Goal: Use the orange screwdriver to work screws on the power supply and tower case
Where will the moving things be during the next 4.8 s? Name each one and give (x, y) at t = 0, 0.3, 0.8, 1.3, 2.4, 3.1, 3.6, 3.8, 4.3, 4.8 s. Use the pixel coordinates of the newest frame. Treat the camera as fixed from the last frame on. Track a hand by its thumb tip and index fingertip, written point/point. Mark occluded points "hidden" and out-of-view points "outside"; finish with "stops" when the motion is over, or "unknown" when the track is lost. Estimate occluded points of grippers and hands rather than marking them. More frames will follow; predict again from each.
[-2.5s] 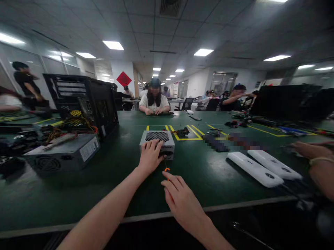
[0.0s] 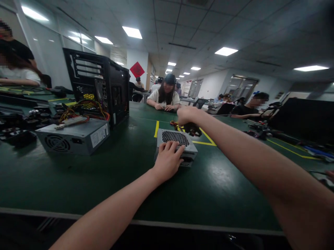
orange and black screwdriver: hidden hidden hidden hidden (218, 146) (241, 210) (220, 210) (212, 205) (206, 202) (203, 199)
left hand: (182, 159)/(186, 147) (180, 158)/(185, 148) (175, 152)/(172, 135) (171, 153)/(172, 139) (173, 150)/(175, 136) (178, 169)/(174, 169) (184, 166)/(182, 169) stops

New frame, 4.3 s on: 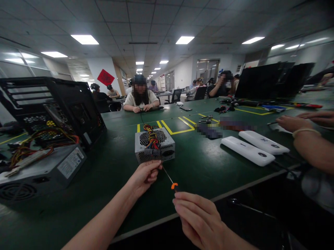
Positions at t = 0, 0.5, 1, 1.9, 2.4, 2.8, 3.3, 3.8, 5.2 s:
orange and black screwdriver: (176, 189) (175, 187) (176, 179) (173, 177) (174, 176) (173, 176) (177, 183) (177, 182) (179, 177)
left hand: (161, 162)/(160, 166) (162, 162)/(161, 166) (168, 156)/(166, 161) (165, 159)/(165, 160) (167, 161)/(167, 158) (168, 161)/(169, 159) (167, 160)/(169, 160) (168, 160)/(170, 159) (168, 164)/(171, 160)
right hand: (184, 219)/(174, 209) (180, 212)/(171, 205) (179, 200)/(170, 194) (176, 195)/(168, 190) (176, 195)/(168, 189) (174, 194)/(165, 188) (178, 187)/(174, 183) (174, 187)/(173, 180) (175, 179)/(174, 175)

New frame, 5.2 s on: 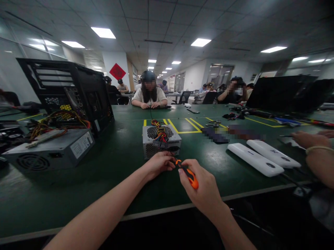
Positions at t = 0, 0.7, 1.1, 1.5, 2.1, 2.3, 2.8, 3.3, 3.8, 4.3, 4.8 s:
left hand: (174, 158)/(177, 155) (172, 157)/(176, 155) (171, 159)/(175, 155) (170, 158)/(176, 152) (170, 159)/(174, 155) (170, 159)/(172, 155) (171, 160)/(172, 153) (167, 156)/(171, 152) (159, 153)/(163, 152) (166, 155)/(170, 151) (167, 156)/(170, 151)
right hand: (181, 172)/(181, 168) (178, 178)/(174, 174) (185, 172)/(182, 170) (182, 174)/(180, 172) (182, 179)/(178, 176) (177, 179)/(175, 174) (177, 179)/(177, 171) (179, 177)/(176, 172) (176, 177)/(174, 172) stops

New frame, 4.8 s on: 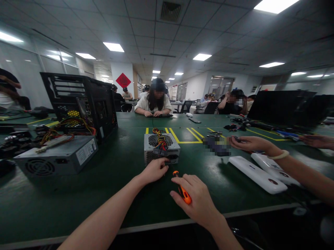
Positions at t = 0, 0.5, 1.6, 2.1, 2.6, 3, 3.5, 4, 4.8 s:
multicolored power cable bundle: (161, 142) (161, 142) (161, 142) (159, 141) (156, 139) (156, 138) (156, 137) (156, 138) (153, 141)
left hand: (168, 167)/(171, 162) (169, 167)/(172, 163) (170, 169)/(172, 168) (152, 157)/(153, 160) (160, 152)/(160, 137) (168, 156)/(173, 146) (167, 154)/(171, 148) (165, 156)/(169, 149) (161, 159)/(166, 150)
right hand: (175, 191)/(174, 182) (177, 187)/(176, 180) (181, 185)/(178, 182) (179, 185)/(177, 177) (178, 186)/(174, 178) (178, 186)/(173, 180) (181, 187)/(175, 184) stops

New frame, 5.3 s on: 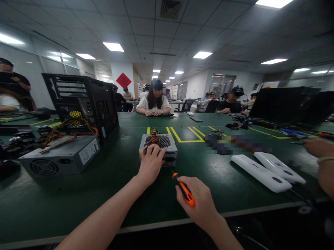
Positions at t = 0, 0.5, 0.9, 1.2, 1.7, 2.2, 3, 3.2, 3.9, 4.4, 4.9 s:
orange and black screwdriver: (180, 185) (175, 189) (173, 188) (173, 189) (173, 190) (173, 189) (174, 188) stops
left hand: (163, 160)/(166, 149) (160, 157)/(166, 149) (160, 157)/(167, 149) (160, 156)/(167, 149) (161, 154)/(164, 145) (161, 159)/(164, 147) (162, 159)/(164, 148) (161, 159)/(164, 148) (161, 159)/(164, 148) (161, 159)/(165, 148) (162, 161)/(164, 149)
right hand: (179, 190)/(176, 184) (172, 194)/(169, 189) (173, 196)/(168, 196) (173, 193)/(169, 189) (174, 194)/(168, 191) (174, 197)/(167, 191) (174, 193)/(169, 189) (174, 193)/(169, 188) (174, 194)/(169, 188) (175, 193)/(169, 188) (172, 192)/(170, 183)

